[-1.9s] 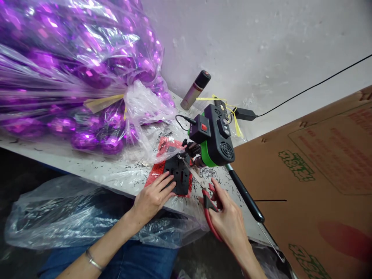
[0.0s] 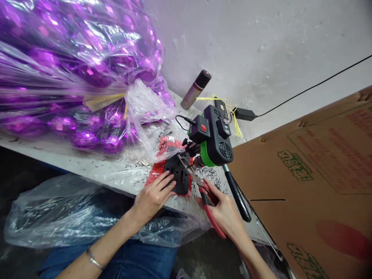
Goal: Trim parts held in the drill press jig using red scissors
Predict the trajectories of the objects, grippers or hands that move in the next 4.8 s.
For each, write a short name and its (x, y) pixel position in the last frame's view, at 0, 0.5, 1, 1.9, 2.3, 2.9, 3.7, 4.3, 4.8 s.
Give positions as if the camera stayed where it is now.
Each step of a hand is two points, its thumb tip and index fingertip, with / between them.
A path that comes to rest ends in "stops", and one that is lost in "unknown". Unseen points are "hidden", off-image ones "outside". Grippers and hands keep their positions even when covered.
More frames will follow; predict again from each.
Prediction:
red-handled scissors: (204, 194) (204, 192) (204, 193) (203, 191) (203, 192) (203, 189) (200, 186) (202, 185) (206, 187)
right hand: (198, 198)/(201, 179) (205, 197)/(207, 176) (198, 197)/(200, 179) (204, 195)/(206, 176) (196, 199)/(198, 180) (207, 198)/(207, 173) (199, 191)/(202, 167) (208, 196)/(204, 168) (197, 195)/(195, 174)

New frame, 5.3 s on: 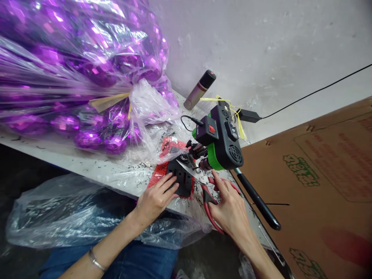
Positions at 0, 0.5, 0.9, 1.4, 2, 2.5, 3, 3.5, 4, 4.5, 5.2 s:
red-handled scissors: (206, 188) (210, 191) (212, 198) (208, 194) (211, 198) (211, 196) (209, 198) (208, 202) (207, 198) (205, 194) (203, 193)
right hand: (214, 201)/(209, 170) (210, 197)/(212, 174) (207, 198)/(212, 177) (205, 199)/(212, 177) (207, 200)/(212, 180) (210, 202)/(213, 181) (214, 207)/(212, 189) (212, 212)/(209, 196) (209, 205)/(209, 186) (210, 205)/(212, 182) (210, 207)/(213, 181)

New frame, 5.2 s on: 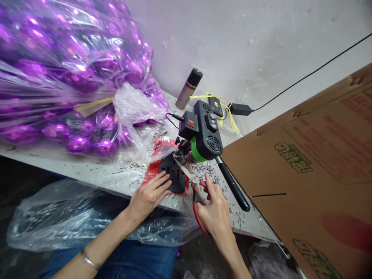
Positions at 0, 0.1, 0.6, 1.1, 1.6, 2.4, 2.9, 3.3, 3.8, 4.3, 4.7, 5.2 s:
red-handled scissors: (197, 188) (202, 194) (205, 194) (197, 187) (205, 195) (196, 188) (196, 187) (197, 187) (198, 188) (201, 194) (203, 194) (217, 200)
right hand: (204, 201)/(207, 176) (204, 201)/(206, 180) (206, 201)/(208, 178) (203, 199)/(208, 175) (204, 201)/(209, 178) (199, 198)/(204, 175) (200, 197)/(205, 174) (201, 197)/(206, 174) (204, 202)/(208, 175) (202, 201)/(206, 180) (202, 199)/(207, 179) (212, 208)/(218, 193)

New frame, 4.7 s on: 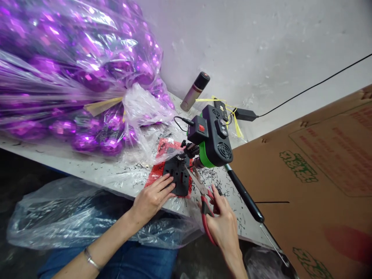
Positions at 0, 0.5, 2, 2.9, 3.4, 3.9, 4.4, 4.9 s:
red-handled scissors: (205, 198) (218, 204) (203, 195) (197, 188) (201, 193) (200, 192) (207, 206) (205, 204)
right hand: (205, 202)/(210, 182) (214, 212)/(220, 197) (207, 208)/(207, 184) (201, 198)/(204, 174) (204, 199)/(202, 178) (206, 202)/(205, 178) (208, 213)/(208, 192) (208, 210)/(209, 190)

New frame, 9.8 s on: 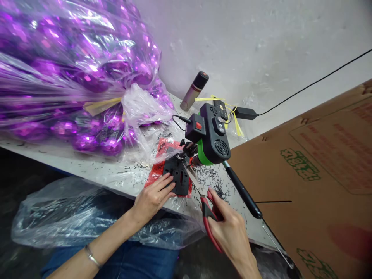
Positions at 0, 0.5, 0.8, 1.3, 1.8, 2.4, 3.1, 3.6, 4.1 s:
red-handled scissors: (205, 199) (207, 204) (206, 204) (204, 202) (210, 203) (213, 188) (208, 207) (205, 225) (202, 216)
right hand: (212, 213)/(208, 191) (210, 212)/(207, 191) (210, 213)/(207, 192) (208, 215)/(207, 193) (205, 204)/(204, 187) (212, 189)/(206, 178) (208, 216)/(205, 196) (196, 232)/(198, 210) (189, 213)/(196, 200)

